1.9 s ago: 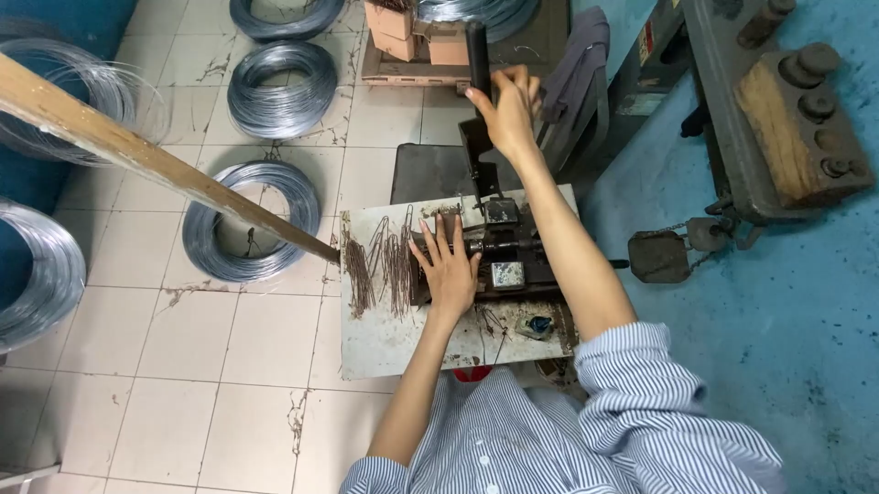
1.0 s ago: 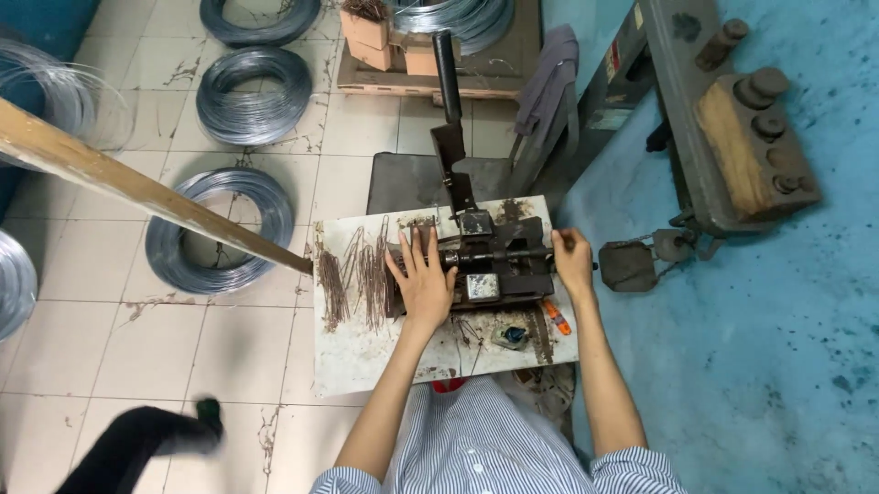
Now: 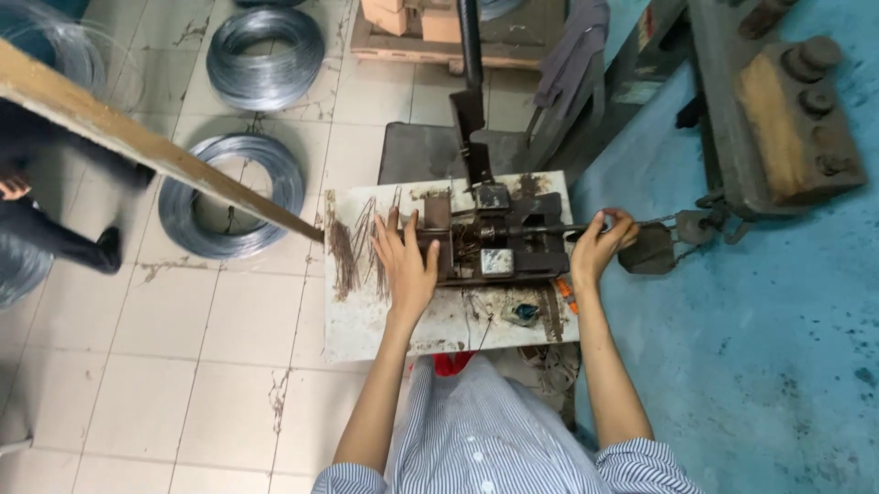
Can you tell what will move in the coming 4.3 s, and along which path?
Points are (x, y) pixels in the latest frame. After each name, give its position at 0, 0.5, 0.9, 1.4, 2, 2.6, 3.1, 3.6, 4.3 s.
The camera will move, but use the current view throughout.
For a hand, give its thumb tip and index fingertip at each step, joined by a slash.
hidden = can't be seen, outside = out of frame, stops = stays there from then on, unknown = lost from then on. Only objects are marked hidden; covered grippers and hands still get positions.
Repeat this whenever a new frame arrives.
bent copper-colored wire: hidden hidden hidden (392, 261) (388, 267) (410, 235) (472, 233) (455, 227) (466, 230)
left hand: (438, 242)/(416, 210) (387, 274)/(374, 260) (395, 284)/(386, 278) (398, 263)/(391, 259) (374, 259)/(372, 259) (399, 234)/(395, 238) (419, 248)/(419, 242) (421, 255)/(418, 240) (435, 254)/(441, 225)
right hand: (599, 213)/(606, 214) (476, 219)/(476, 219) (396, 281)/(385, 270) (396, 285)/(399, 266) (395, 285)/(392, 267) (429, 251)/(418, 237) (532, 232)/(529, 232) (504, 223)/(501, 223) (493, 231)/(498, 225)

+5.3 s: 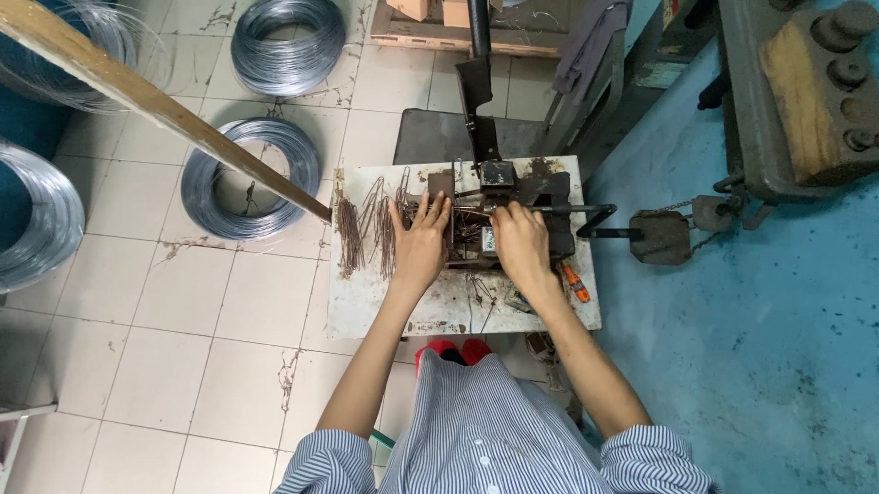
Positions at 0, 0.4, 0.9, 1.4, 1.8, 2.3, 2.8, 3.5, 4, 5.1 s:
black crank handle with shaft: (602, 214) (602, 214) (602, 214) (602, 214) (603, 214) (591, 218) (583, 216) (585, 215) (583, 199) (589, 216)
left hand: (430, 242)/(450, 203) (445, 234)/(449, 205) (464, 239)/(449, 197) (462, 243)/(464, 212) (461, 244)/(463, 210) (462, 246)/(459, 206) (461, 243)/(449, 200) (461, 242)/(448, 201) (461, 243)/(448, 200) (464, 194)/(438, 157)
right hand: (491, 223)/(495, 221) (461, 274)/(463, 256) (463, 289)/(460, 263) (597, 221)/(616, 210) (601, 205)/(610, 211) (593, 203)/(601, 208) (586, 202)/(587, 205) (579, 201)/(584, 225) (582, 191)/(580, 191) (579, 184)/(585, 189)

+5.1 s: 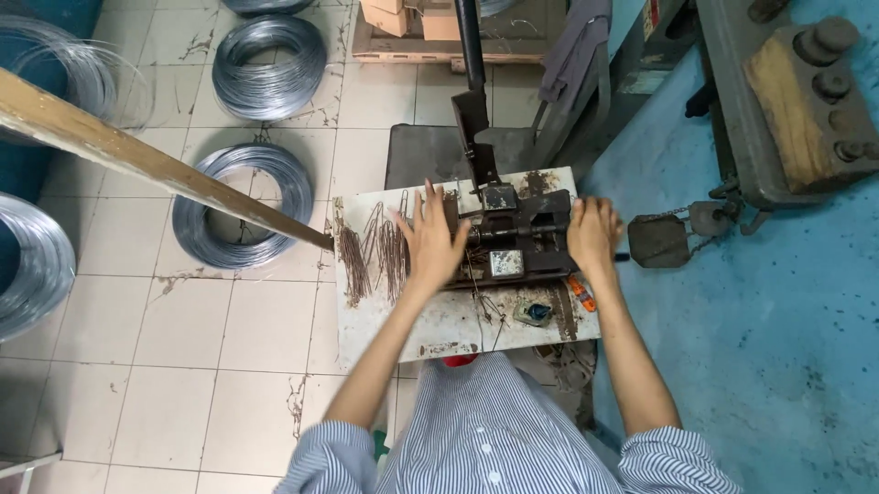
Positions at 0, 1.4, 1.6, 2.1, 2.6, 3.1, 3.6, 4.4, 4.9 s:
black clamp lever: (477, 88) (513, 251) (512, 269) (515, 278) (514, 272) stops
black crank handle with shaft: (588, 226) (579, 224) (579, 225) (580, 223) (590, 226) (583, 228) (607, 239) (605, 191) (579, 221)
left hand: (469, 221)/(440, 187) (569, 314)/(561, 308) (559, 347)/(547, 335) (593, 350)/(561, 347) (587, 338)/(582, 326) (570, 327)/(561, 321) (574, 322)/(559, 325) (577, 344)/(572, 327) (570, 332)/(569, 324)
right hand: (578, 200)/(583, 202) (579, 205)/(570, 209) (583, 206)/(573, 210) (585, 205)/(574, 210) (604, 201)/(607, 201) (588, 274)/(587, 257) (672, 267)/(657, 272) (670, 144)/(661, 131) (579, 235)/(579, 219)

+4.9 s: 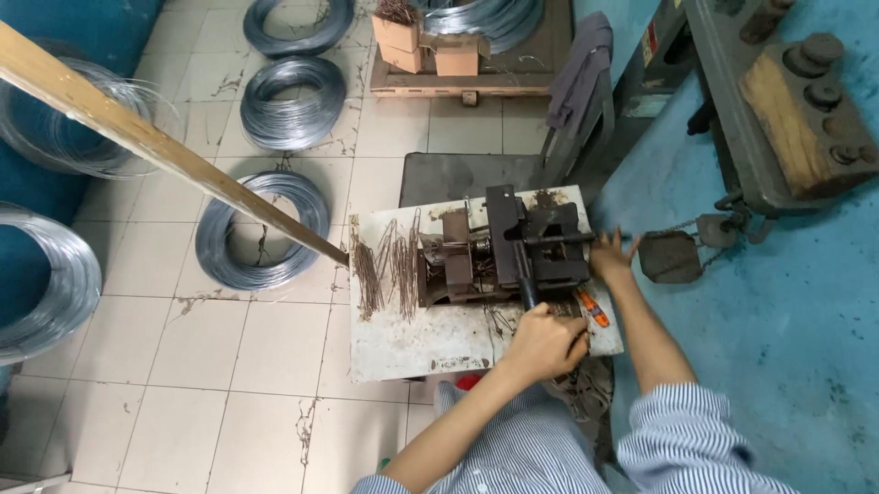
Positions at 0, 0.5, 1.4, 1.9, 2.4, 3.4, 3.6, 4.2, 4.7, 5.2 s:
black crank handle with shaft: (591, 237) (601, 270) (602, 194) (589, 221) (592, 224) (601, 266) (608, 269) (615, 195) (597, 191) (591, 224)
right hand: (591, 251)/(590, 236) (630, 334)/(626, 316) (610, 163)/(629, 133) (594, 236)/(593, 196) (589, 237)/(590, 198) (619, 321)/(619, 312) (640, 331)/(639, 318) (648, 166)/(670, 143) (611, 173)/(627, 127) (599, 215)/(601, 192)

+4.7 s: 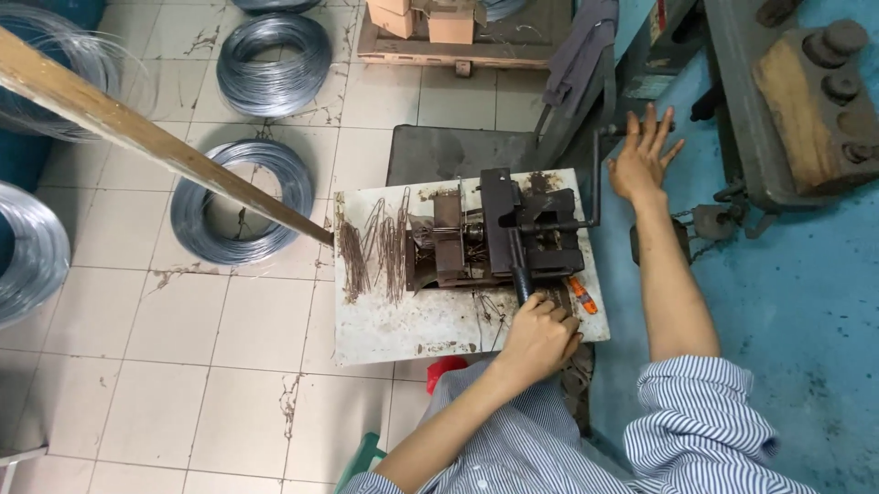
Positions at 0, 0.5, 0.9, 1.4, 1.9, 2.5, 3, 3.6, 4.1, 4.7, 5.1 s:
black crank handle with shaft: (596, 181) (585, 212) (590, 239) (614, 266) (616, 195) (593, 192) (591, 233) (618, 254) (621, 189) (596, 187) (587, 207)
right hand: (611, 163)/(632, 115) (593, 203)/(597, 180) (600, 273)/(595, 262) (652, 324)/(653, 310) (661, 162)/(686, 149) (609, 175)/(609, 137) (589, 264)/(585, 249) (658, 307)/(663, 287) (657, 159)/(675, 147) (617, 163)/(619, 129) (600, 199)/(593, 171)

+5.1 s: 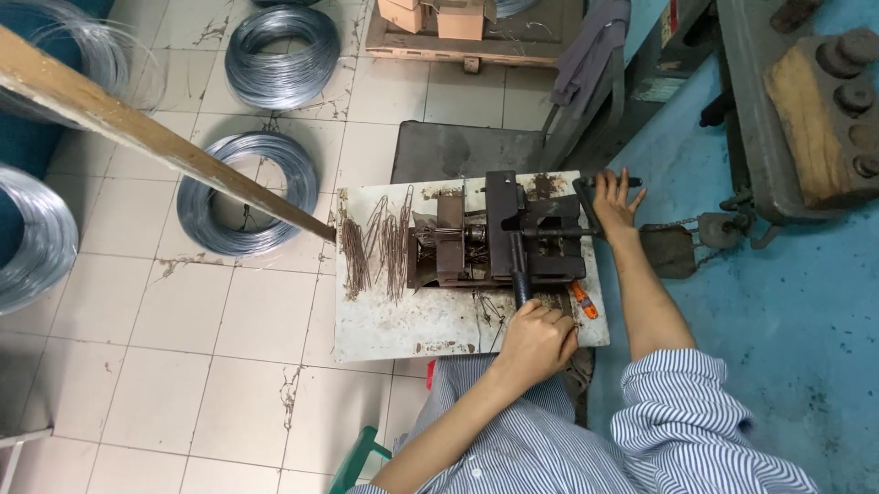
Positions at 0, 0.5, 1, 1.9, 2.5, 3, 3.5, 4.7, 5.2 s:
black clamp lever: (519, 266) (519, 266) (518, 265) (517, 280) (517, 280) (517, 280) (517, 280) (508, 119) (489, 104)
black crank handle with shaft: (588, 210) (591, 243) (592, 255) (618, 260) stops
small bottle with blue cap: hidden hidden hidden (538, 315) (536, 318) (581, 305) (582, 303) hidden hidden
left hand: (576, 331)/(566, 334) (574, 330)/(565, 333) (577, 343)/(575, 333) (468, 243)/(458, 218) (470, 247)/(459, 221) (480, 250)/(456, 220) (474, 263)/(457, 220) (491, 267)/(461, 214) (490, 265)/(464, 213)
right hand: (602, 202)/(595, 174) (589, 283)/(591, 254) (591, 289)/(605, 262) (511, 311)/(536, 298) (520, 327)/(538, 307) (565, 309)/(585, 301) (565, 327)/(612, 314) (494, 107)/(510, 85) (490, 79)/(504, 61)

